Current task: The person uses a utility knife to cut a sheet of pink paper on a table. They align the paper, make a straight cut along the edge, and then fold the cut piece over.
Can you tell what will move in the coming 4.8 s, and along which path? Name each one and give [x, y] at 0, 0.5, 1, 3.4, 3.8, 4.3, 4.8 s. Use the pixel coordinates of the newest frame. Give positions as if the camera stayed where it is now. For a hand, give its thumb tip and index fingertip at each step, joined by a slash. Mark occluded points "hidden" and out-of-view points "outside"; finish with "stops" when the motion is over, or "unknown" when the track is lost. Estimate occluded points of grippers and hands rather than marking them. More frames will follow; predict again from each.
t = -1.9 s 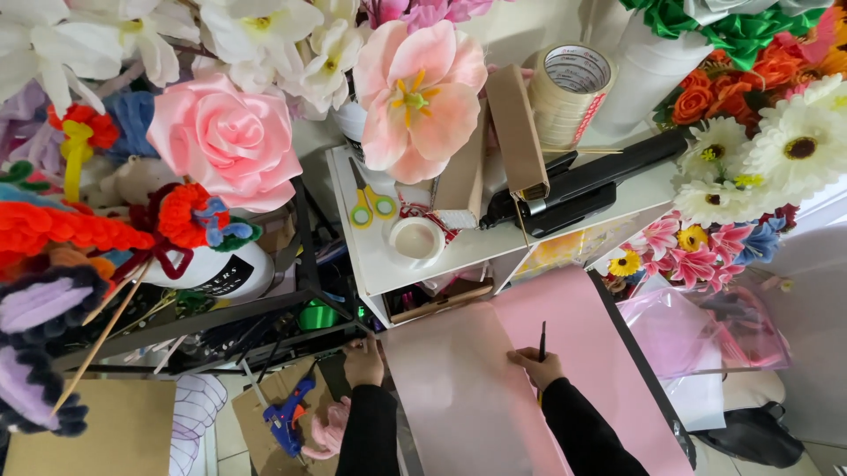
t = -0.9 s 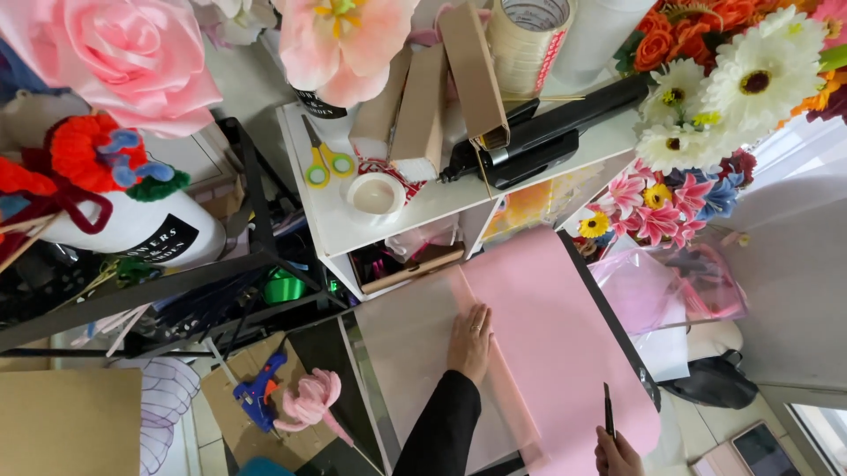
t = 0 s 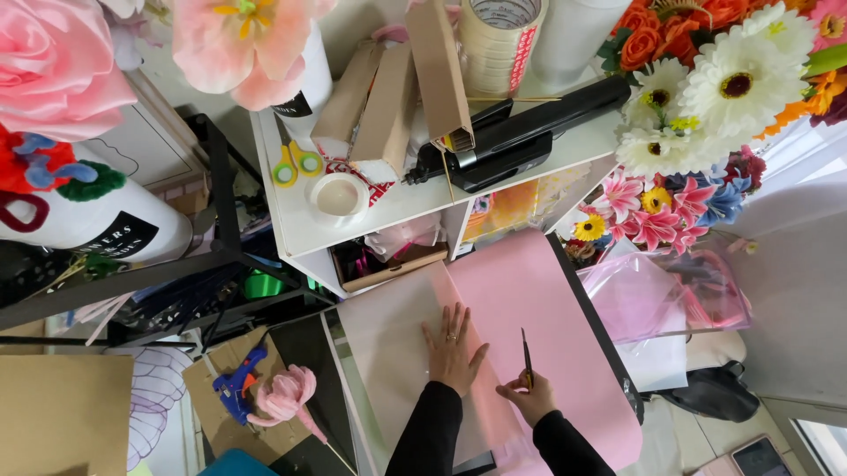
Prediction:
black and yellow utility knife: [528, 362] [540, 360] [574, 402] hidden [746, 400] [760, 239] [640, 124]
left hand: [487, 341]/[468, 307] [496, 353]/[465, 301] [503, 363]/[462, 294] [528, 405]/[481, 333] stops
right hand: [497, 389]/[524, 388] [509, 371]/[540, 378] [537, 437]/[583, 413] unknown

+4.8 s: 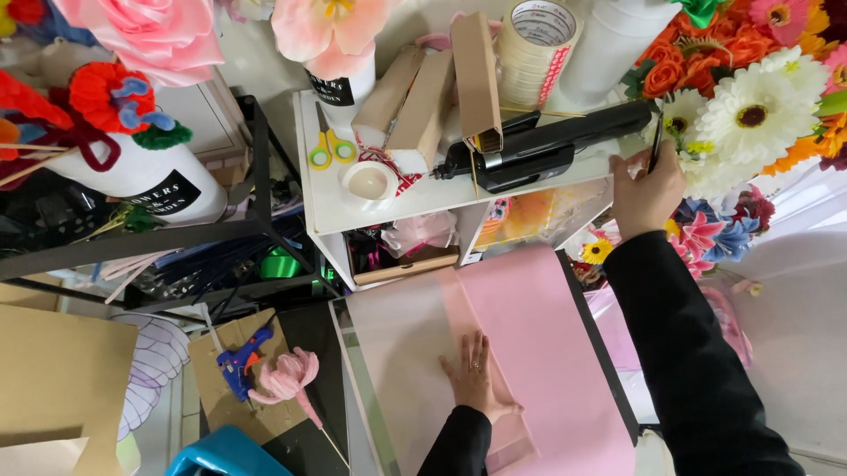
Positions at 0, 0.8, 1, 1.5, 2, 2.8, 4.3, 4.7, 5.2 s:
black and yellow utility knife: [655, 145] [631, 156] [666, 244] [556, 390] [567, 420] [596, 452] outside stops
left hand: [522, 412]/[483, 337] [522, 411]/[482, 336] [521, 412]/[482, 337] [526, 414]/[484, 337] [524, 415]/[508, 379] [515, 423]/[507, 373] stops
right hand: [613, 157]/[634, 167] [626, 162]/[625, 155] [622, 242]/[618, 265] [522, 429]/[561, 406] [532, 450]/[572, 435] outside outside stops

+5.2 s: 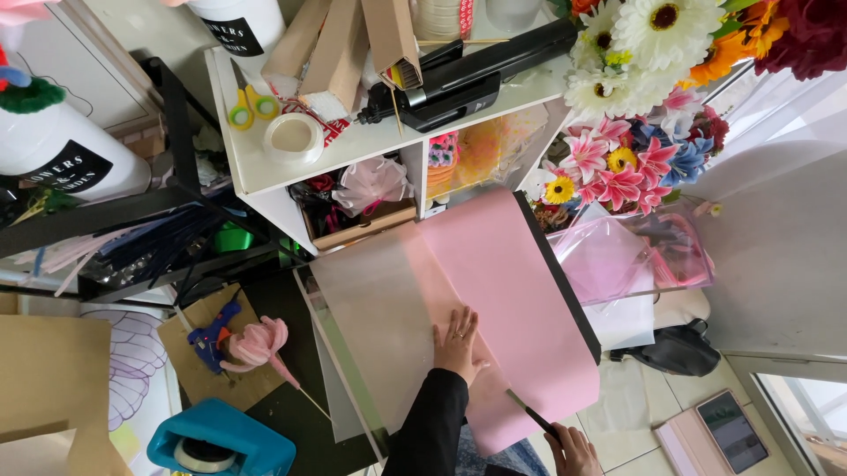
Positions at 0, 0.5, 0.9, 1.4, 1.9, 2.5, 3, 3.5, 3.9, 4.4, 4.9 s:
black and yellow utility knife: [540, 420] [541, 421] [537, 416] [526, 408] [526, 406] [526, 405] [529, 408] [535, 405] [532, 399] [524, 389] [519, 378]
left hand: [487, 362]/[475, 313] [487, 363]/[475, 313] [490, 365]/[474, 313] [503, 377]/[471, 310] stops
right hand: [547, 436]/[551, 424] [548, 438]/[553, 426] [541, 430]/[546, 418] [525, 421]/[524, 396] [525, 412]/[522, 397] [528, 413]/[525, 402] [531, 411]/[527, 398] [535, 406]/[529, 394] [534, 403]/[526, 390] [528, 392]/[518, 382] [520, 381]/[513, 372]

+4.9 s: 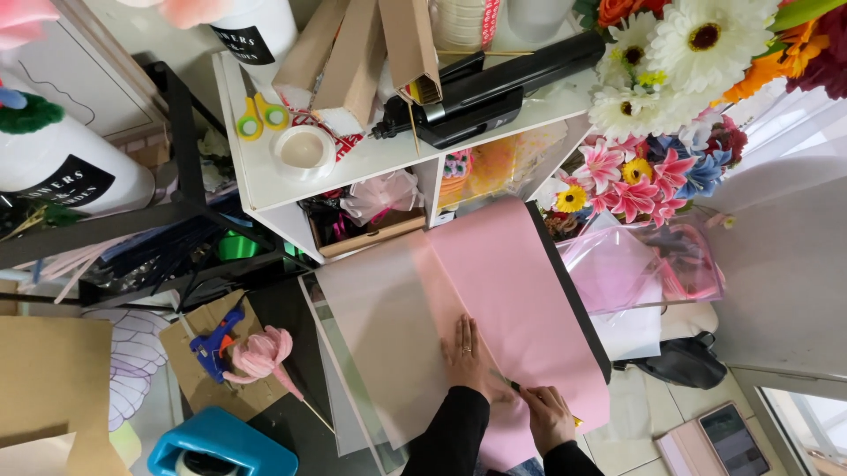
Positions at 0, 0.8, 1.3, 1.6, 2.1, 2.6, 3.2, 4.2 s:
black and yellow utility knife: [527, 394] [518, 372] [515, 371] [517, 371] [511, 355] [511, 364] [503, 354] [496, 337]
left hand: [515, 401]/[470, 320] [513, 401]/[470, 319] [500, 375]/[467, 313] [501, 380]/[458, 301] [499, 378]/[459, 302] [491, 357]/[454, 292] [487, 356]/[453, 290] [479, 334]/[448, 282]
right hand: [528, 397]/[520, 388] [522, 375]/[511, 368] [519, 375]/[510, 368] [530, 376]/[512, 366] [519, 359]/[502, 350] [516, 367]/[504, 357] [505, 356]/[494, 346] [497, 341]/[486, 330]

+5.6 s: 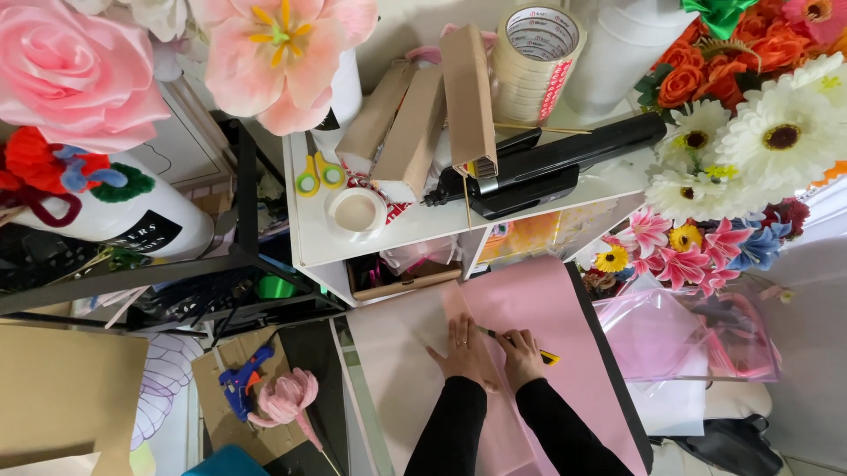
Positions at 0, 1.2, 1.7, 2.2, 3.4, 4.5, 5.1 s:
black and yellow utility knife: [510, 342] [563, 375] [564, 393] [570, 403] [519, 416] [517, 393] [519, 390]
pink wrapping paper sheet with translucent side: [498, 378] [503, 385] [501, 392] [497, 398] [498, 401] [499, 383] [499, 384]
left hand: [494, 392]/[467, 319] [501, 413]/[469, 325] [517, 462]/[511, 406] outside outside/[501, 471] [506, 406]/[474, 331] [504, 404]/[474, 331]
right hand: [509, 346]/[495, 335] [568, 387]/[566, 375] [567, 407]/[568, 396] [570, 409]/[570, 394] [528, 425]/[519, 411] [516, 397]/[507, 386] [520, 392]/[508, 381]

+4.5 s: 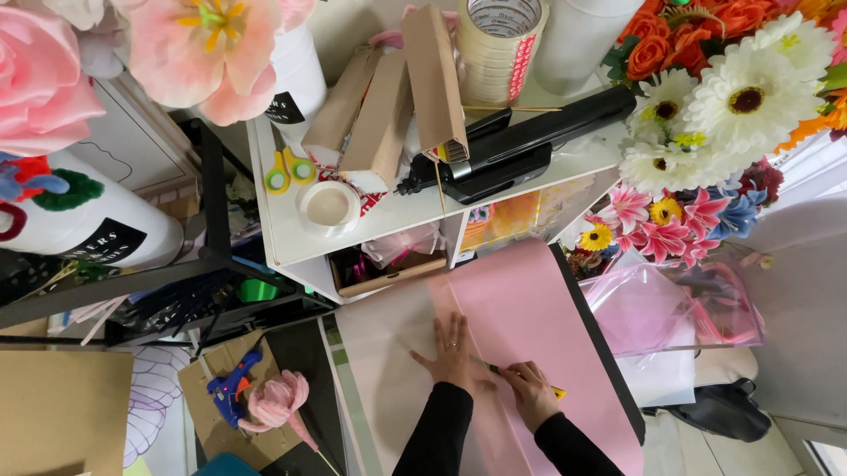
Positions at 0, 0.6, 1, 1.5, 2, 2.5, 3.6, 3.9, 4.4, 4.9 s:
black and yellow utility knife: [510, 376] [511, 372] [507, 351] [505, 348] [497, 329] [497, 327] [491, 337] [499, 361] [502, 371] [498, 352]
pink wrapping paper sheet with translucent side: [490, 366] [489, 367] [490, 366] [492, 366] [487, 364] [487, 363] [489, 370] [482, 379] stops
left hand: [498, 389]/[462, 317] [496, 387]/[462, 318] [496, 386]/[461, 316] [477, 358]/[458, 304] [455, 360]/[456, 295] [447, 348]/[450, 288] [475, 367]/[455, 310] [473, 369]/[460, 329] [474, 384]/[453, 312] [461, 356]/[451, 306]
right hand: [509, 379]/[499, 369] [512, 374]/[500, 364] [506, 353]/[494, 344] [505, 348]/[492, 339] [497, 333]/[484, 326] [496, 330]/[483, 325] [490, 338]/[479, 332] [497, 362]/[486, 355] [502, 372]/[488, 361] [499, 353]/[482, 344]

